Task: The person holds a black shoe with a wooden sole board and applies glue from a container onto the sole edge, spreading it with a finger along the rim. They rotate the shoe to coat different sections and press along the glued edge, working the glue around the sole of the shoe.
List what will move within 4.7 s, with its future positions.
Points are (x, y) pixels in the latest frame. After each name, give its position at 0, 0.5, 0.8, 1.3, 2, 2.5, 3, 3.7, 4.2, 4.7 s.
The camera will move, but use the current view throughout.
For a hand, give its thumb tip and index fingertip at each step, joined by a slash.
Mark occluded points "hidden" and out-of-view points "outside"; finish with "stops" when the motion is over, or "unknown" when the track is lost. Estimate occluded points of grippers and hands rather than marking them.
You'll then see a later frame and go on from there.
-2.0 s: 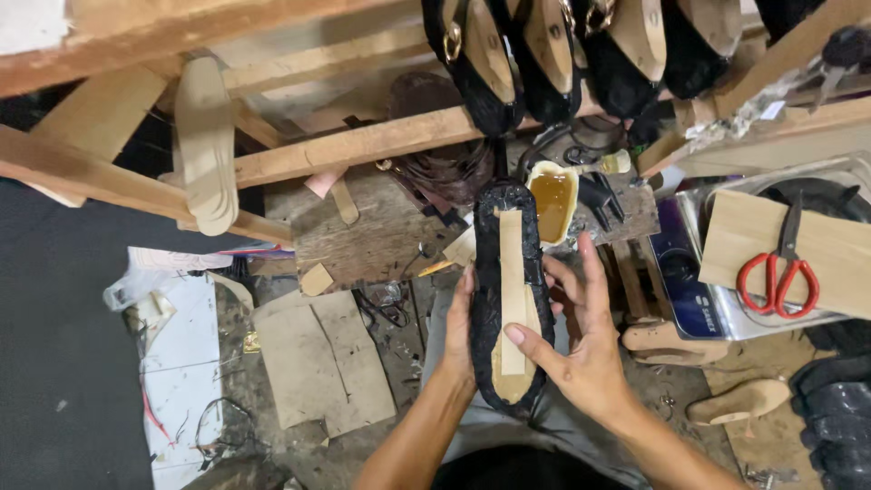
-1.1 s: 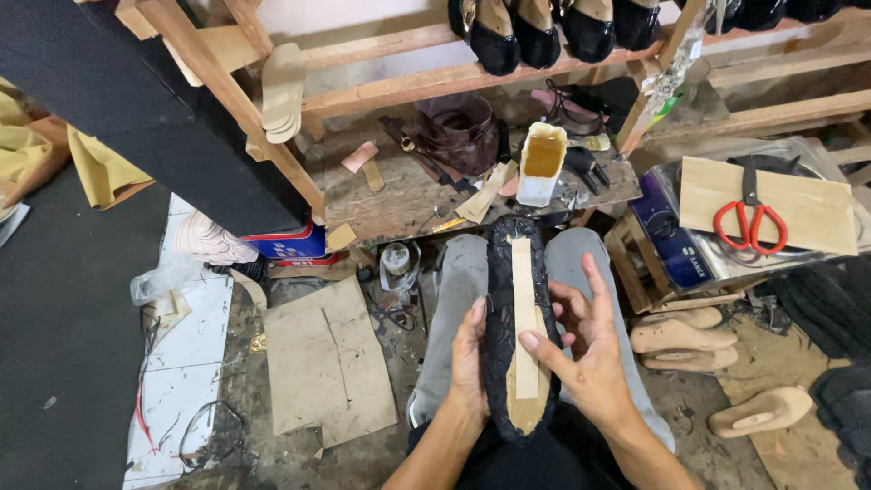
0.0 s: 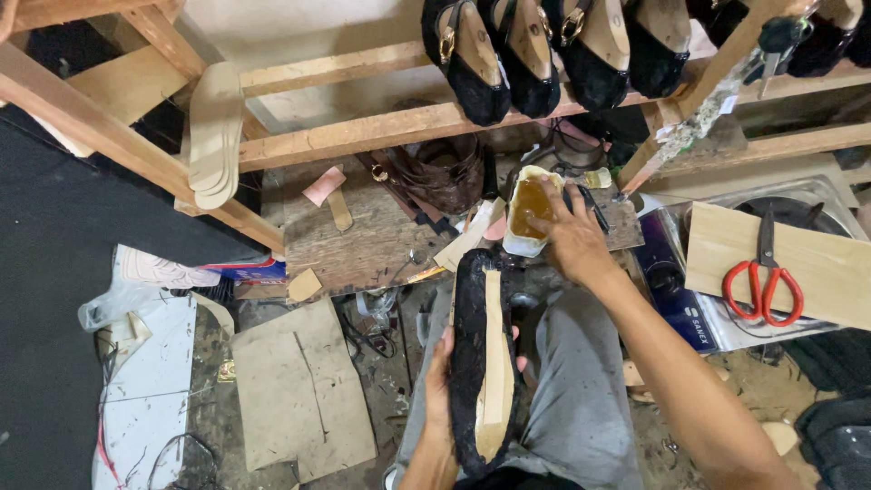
black shoe with tan sole board: (485, 359) (481, 354) (478, 362) (477, 387) (465, 396) (461, 397) (462, 399) (464, 404) (463, 382) (465, 370)
left hand: (440, 332)/(488, 312) (441, 324)/(491, 312) (436, 335)/(495, 324) (429, 361)/(471, 320) (422, 362)/(484, 340) (417, 364)/(476, 338) (418, 367)/(480, 345) (418, 371)/(477, 342) (419, 350)/(484, 334) (426, 341)/(479, 326)
right hand: (562, 244)/(530, 219) (573, 233)/(556, 224) (577, 258)/(567, 224) (524, 374)/(498, 280) (509, 369)/(489, 306) (505, 377)/(487, 325) (512, 381)/(487, 341) (514, 351)/(495, 320) (554, 242)/(539, 223) (571, 252)/(539, 225)

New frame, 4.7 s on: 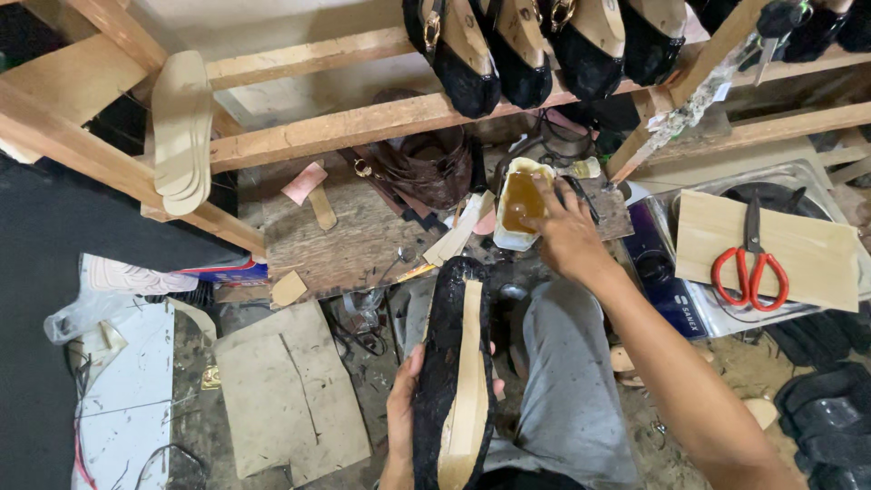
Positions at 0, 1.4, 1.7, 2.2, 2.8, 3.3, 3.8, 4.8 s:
black shoe with tan sole board: (455, 376) (487, 408) (489, 413) (489, 410) (488, 415) (485, 408) (472, 390) (482, 375)
left hand: (413, 348)/(467, 328) (439, 382)/(484, 348) (446, 389)/(485, 357) (448, 387)/(489, 348) (442, 384)/(488, 346) (438, 386)/(478, 362) (430, 366)/(477, 352) (443, 346)/(486, 326)
right hand: (555, 245)/(523, 219) (536, 397)/(517, 338) (548, 414)/(523, 349) (545, 417)/(520, 367) (539, 407)/(513, 368) (540, 387)/(517, 347) (545, 352)/(520, 328) (528, 393)/(502, 325)

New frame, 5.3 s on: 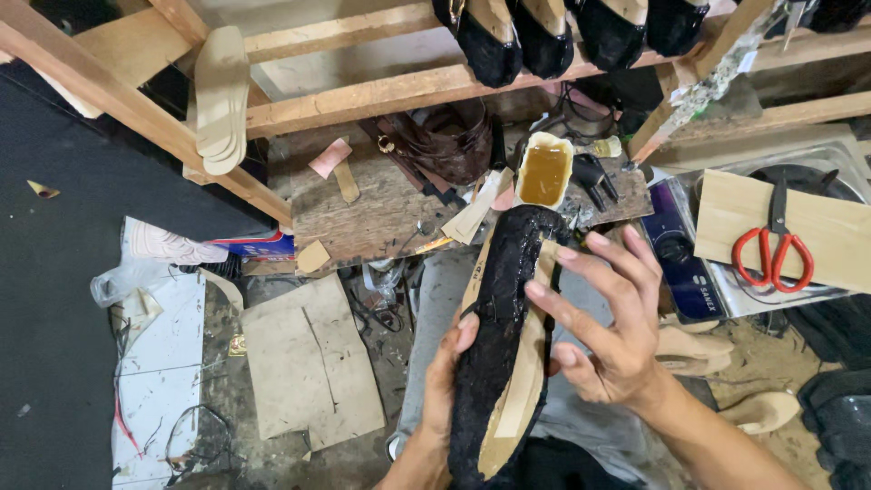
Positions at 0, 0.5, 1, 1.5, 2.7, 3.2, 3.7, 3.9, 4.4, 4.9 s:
black shoe with tan sole board: (506, 342) (506, 342) (503, 341) (502, 340) (493, 338) (486, 332) (462, 317) (465, 308) (484, 309) (496, 319)
left hand: (465, 324)/(502, 296) (464, 322)/(505, 294) (463, 320)/(504, 296) (462, 317)/(513, 302) (457, 318)/(496, 301) (447, 305)/(494, 302) (424, 306)/(446, 273) (429, 298)/(444, 255) (451, 315)/(454, 251) (458, 323)/(463, 256)
right hand: (557, 346)/(536, 291) (562, 353)/(532, 300) (545, 365)/(520, 325) (542, 391)/(513, 359) (525, 363)/(507, 324) (572, 238)/(555, 213) (571, 216)/(549, 199) (568, 223)/(553, 220) (517, 349)/(493, 294) (525, 369)/(507, 319)

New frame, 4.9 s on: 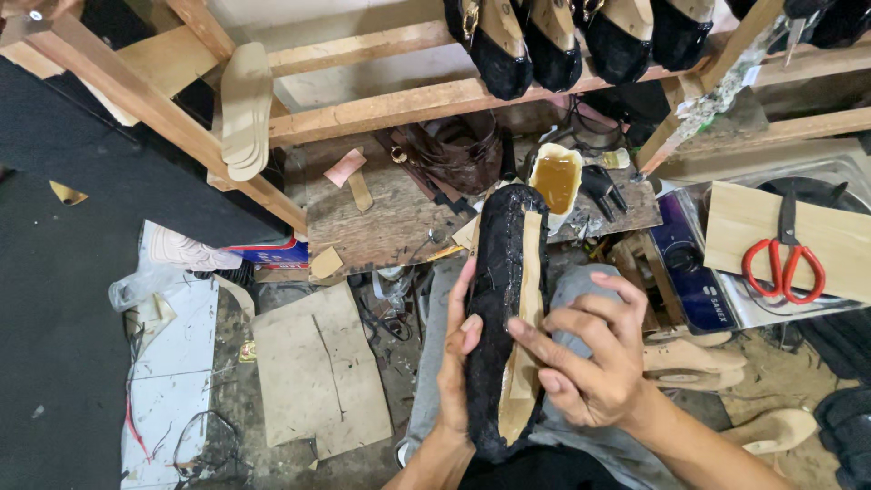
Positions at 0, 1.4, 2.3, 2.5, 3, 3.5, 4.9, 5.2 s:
black shoe with tan sole board: (508, 321) (505, 327) (506, 335) (507, 336) (485, 323) (474, 314) (506, 315) (508, 318)
left hand: (471, 324)/(475, 261) (473, 330)/(477, 267) (463, 330)/(473, 270) (465, 330)/(474, 272) (448, 314)/(463, 280) (435, 314)/(446, 270) (466, 319)/(473, 262) (467, 319)/(475, 261)
right hand: (536, 370)/(518, 320) (549, 390)/(513, 350) (550, 336)/(522, 300) (552, 319)/(523, 285) (576, 213)/(556, 197) (585, 220)/(560, 202) (550, 413)/(510, 341) (549, 411)/(508, 345)

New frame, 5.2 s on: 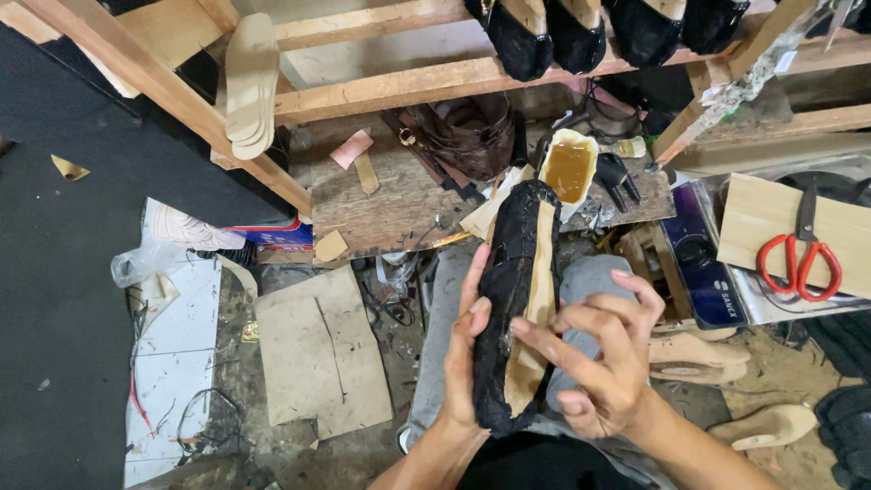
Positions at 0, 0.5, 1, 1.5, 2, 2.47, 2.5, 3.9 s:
left hand: (476, 306)/(486, 248) (475, 306)/(487, 249) (476, 302)/(485, 251) (475, 306)/(481, 255) (475, 307)/(477, 256) (478, 316)/(479, 257) (478, 317)/(480, 257) (479, 328)/(485, 262)
right hand: (559, 402)/(518, 334) (547, 432)/(508, 367) (539, 435)/(503, 384) (535, 410)/(504, 371) (534, 414)/(500, 372) (537, 385)/(513, 345) (536, 384)/(513, 343) (549, 348)/(526, 313)

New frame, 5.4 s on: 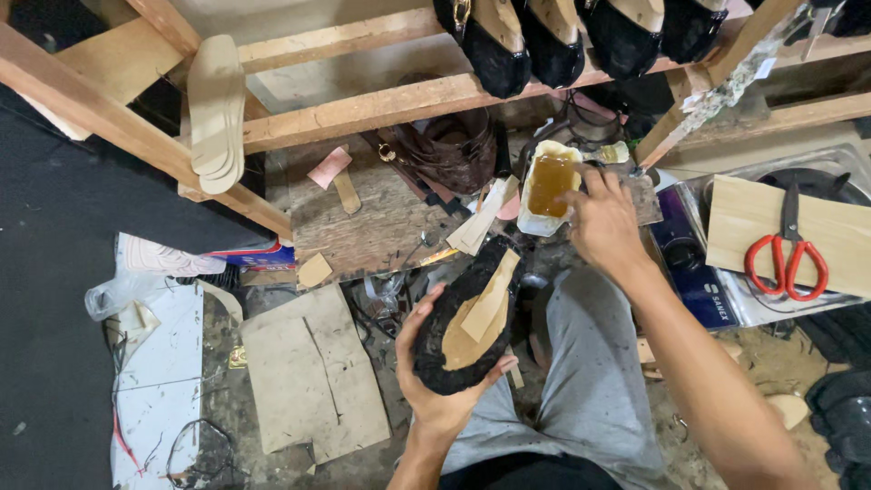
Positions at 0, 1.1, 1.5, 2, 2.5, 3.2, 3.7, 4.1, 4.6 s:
black shoe with tan sole board: (470, 316) (515, 318) (514, 324) (520, 334) (529, 362) (528, 372) (534, 379) stops
left hand: (512, 363)/(430, 307) (532, 352)/(490, 304) (538, 356)/(492, 307) (550, 372)/(496, 310) (563, 406)/(513, 311) (559, 427)/(528, 318) (566, 434)/(535, 328) (566, 437)/(537, 323) (562, 444)/(542, 325)
right hand: (582, 225)/(562, 213) (576, 443)/(524, 353) (571, 428)/(519, 350) (560, 428)/(518, 367) (571, 412)/(524, 349) (554, 421)/(520, 367) (570, 415)/(531, 360) (562, 410)/(535, 366) (569, 410)/(531, 364)

